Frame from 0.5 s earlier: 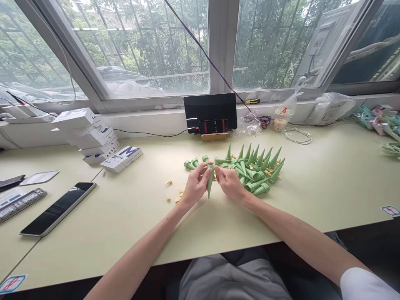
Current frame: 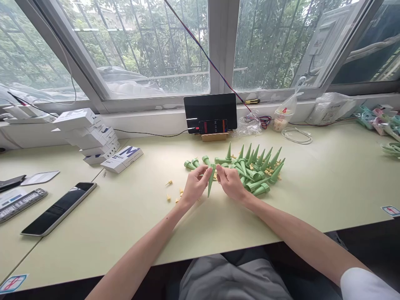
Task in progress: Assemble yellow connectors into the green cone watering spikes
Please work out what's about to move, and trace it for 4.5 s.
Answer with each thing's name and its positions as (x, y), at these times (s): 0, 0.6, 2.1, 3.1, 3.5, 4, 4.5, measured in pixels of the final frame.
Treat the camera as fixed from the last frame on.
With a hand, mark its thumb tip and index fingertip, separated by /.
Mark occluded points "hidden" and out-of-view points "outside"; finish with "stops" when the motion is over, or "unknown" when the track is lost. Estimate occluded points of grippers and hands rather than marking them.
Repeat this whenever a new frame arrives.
green cone watering spike: (211, 179) (211, 178) (215, 167) stops
left hand: (213, 168)/(213, 173) (214, 170)/(214, 167) (213, 171)/(214, 162) (214, 170)/(216, 171) (214, 172)/(216, 172) (215, 171)/(214, 178) (216, 172)/(215, 172)

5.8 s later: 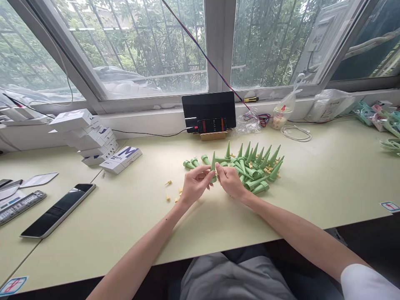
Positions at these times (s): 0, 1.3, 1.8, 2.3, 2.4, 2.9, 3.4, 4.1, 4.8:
right hand: (216, 163)/(224, 181) (216, 165)/(223, 181) (217, 162)/(225, 181) (216, 166)/(224, 180) (216, 165)/(224, 180) (215, 164)/(224, 181) (216, 163)/(224, 181) (215, 165)/(224, 181) (210, 171)/(216, 178)

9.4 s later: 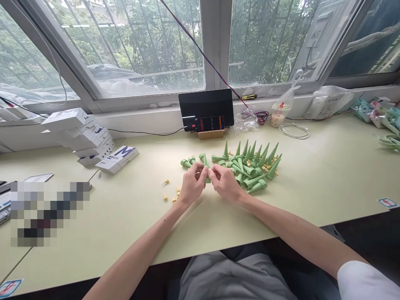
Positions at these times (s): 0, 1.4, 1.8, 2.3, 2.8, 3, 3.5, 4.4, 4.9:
green cone watering spike: (206, 165) (207, 188) (208, 192) stops
left hand: (209, 168)/(207, 172) (208, 179)/(209, 176) (208, 179)/(209, 180) (211, 182)/(209, 183) (210, 182)/(207, 186) (210, 182)/(207, 185) (208, 178)/(207, 184) (201, 169)/(202, 170) (200, 170)/(204, 170)

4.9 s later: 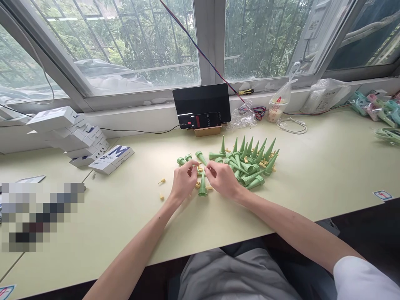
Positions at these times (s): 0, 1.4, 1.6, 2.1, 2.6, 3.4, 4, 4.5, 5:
green cone watering spike: (202, 186) (202, 186) (202, 186) (205, 191) (204, 186) (203, 181) (198, 175) stops
small yellow connector: (202, 167) (209, 174) (208, 174) (209, 172) (208, 171) (207, 173) (202, 169) stops
left hand: (197, 168)/(200, 168) (206, 182)/(209, 181) (205, 181)/(209, 179) (205, 179)/(209, 177) (205, 174)/(207, 172) (204, 169)/(204, 165) (197, 165)/(202, 165) (196, 163)/(199, 163) (201, 164)/(195, 157)
right hand: (206, 169)/(208, 175) (213, 173)/(210, 175) (213, 174)/(210, 175) (212, 173)/(209, 173) (212, 174)/(209, 172) (212, 172)/(209, 174) (206, 172)/(201, 174) (200, 174)/(197, 171) (204, 169)/(201, 172)

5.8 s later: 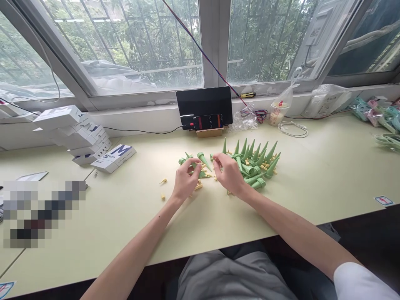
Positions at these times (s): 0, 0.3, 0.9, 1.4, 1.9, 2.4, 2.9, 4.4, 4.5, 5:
right hand: (215, 162)/(211, 162) (214, 171)/(210, 172) (214, 176)/(211, 179) (214, 174)/(211, 179) (214, 176)/(209, 179) (212, 178)/(207, 180) (208, 180)/(209, 180) (208, 171)/(208, 178) stops

